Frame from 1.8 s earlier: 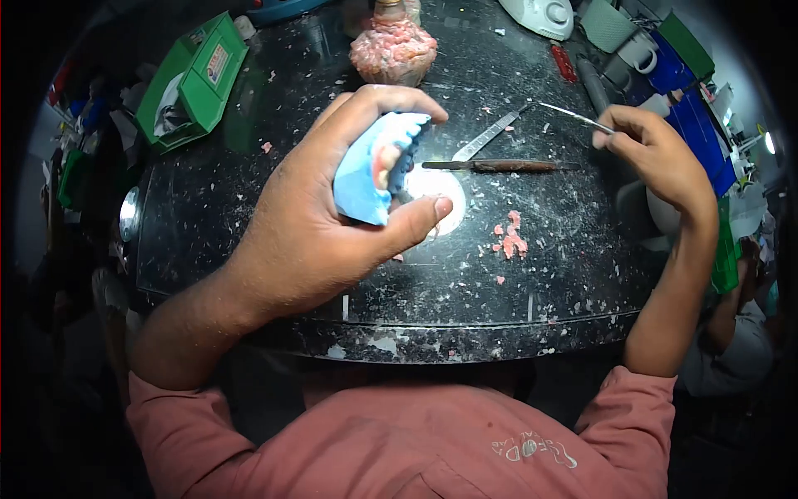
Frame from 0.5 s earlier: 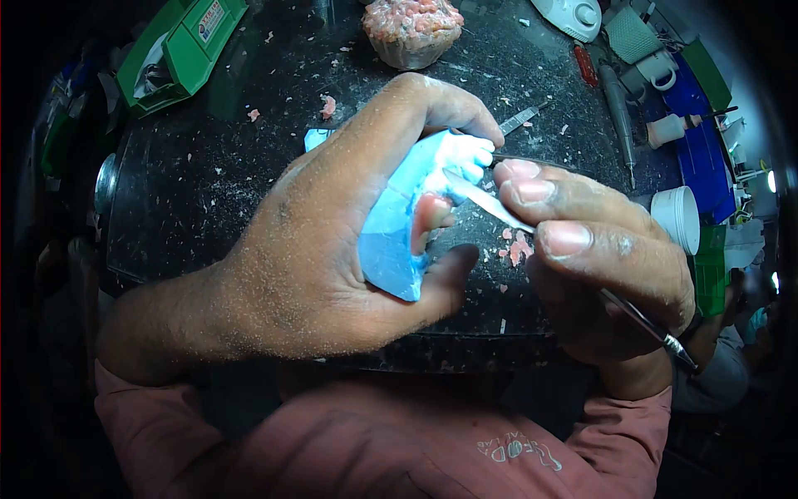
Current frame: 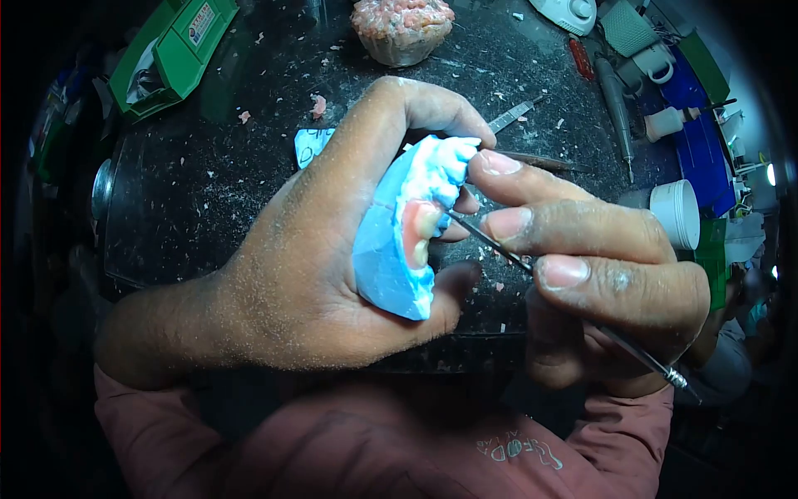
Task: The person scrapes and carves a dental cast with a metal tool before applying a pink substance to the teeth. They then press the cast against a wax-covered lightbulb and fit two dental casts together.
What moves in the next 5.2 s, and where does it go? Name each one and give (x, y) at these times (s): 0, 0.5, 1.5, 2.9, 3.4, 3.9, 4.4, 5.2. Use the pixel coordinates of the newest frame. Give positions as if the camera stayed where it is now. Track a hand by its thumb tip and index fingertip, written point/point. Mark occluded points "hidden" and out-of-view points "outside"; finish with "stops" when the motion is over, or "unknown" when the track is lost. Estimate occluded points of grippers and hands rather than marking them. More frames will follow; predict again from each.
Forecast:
blue dental cast with pink wax: (408, 225) (410, 229) (408, 229) (399, 225) (396, 218) (396, 165) (357, 110) (397, 124)
double-ended metal wax carver: (567, 296) (567, 303) (559, 310) (590, 269) (707, 125) outside outside outside
left hand: (463, 294)/(475, 132) (465, 291)/(475, 131) (467, 289)/(472, 134) (459, 299)/(470, 137) (451, 285)/(487, 149) (448, 247)/(464, 90) (424, 184)/(414, 24) (447, 220)/(441, 74)
right hand: (530, 309)/(565, 271) (500, 307)/(534, 275) (482, 332)/(511, 277) (567, 307)/(583, 227) (720, 133)/(651, 52) unknown

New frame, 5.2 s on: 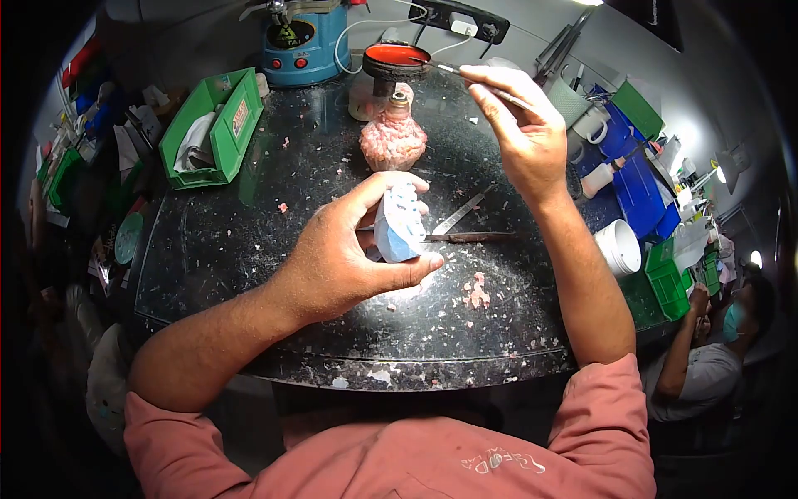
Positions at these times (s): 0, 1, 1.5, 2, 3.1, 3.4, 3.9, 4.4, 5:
blue dental cast with pink wax: (399, 222) (389, 221) stops
double-ended metal wax carver: (484, 85) (502, 91) (510, 87) (496, 91) (489, 149) stops
left hand: (429, 273)/(421, 191) (405, 260)/(416, 193) (392, 256)/(410, 189) (401, 262)/(415, 192) (405, 258)/(403, 183) stops
right hand: (479, 94)/(470, 77) (484, 95)/(470, 81) (495, 89)/(480, 73) (484, 96)/(467, 85) (507, 146)/(478, 131) (511, 147)/(475, 136) unknown

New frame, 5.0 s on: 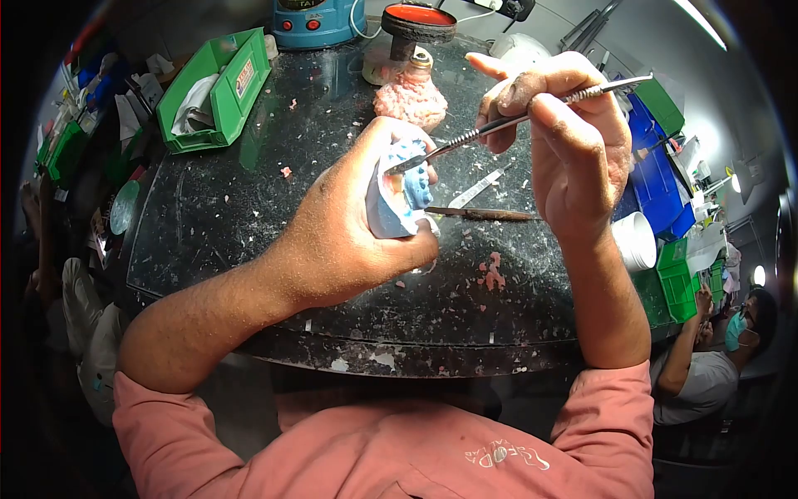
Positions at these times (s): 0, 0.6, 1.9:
blue dental cast with pink wax: (398, 188) (397, 188) (396, 166)
double-ended metal wax carver: (526, 115) (533, 115) (530, 7)
left hand: (417, 235)/(428, 150) (416, 233)/(426, 149) (428, 225)/(411, 115)
right hand: (551, 111)/(520, 92) (564, 109)/(529, 94) (516, 8)/outside

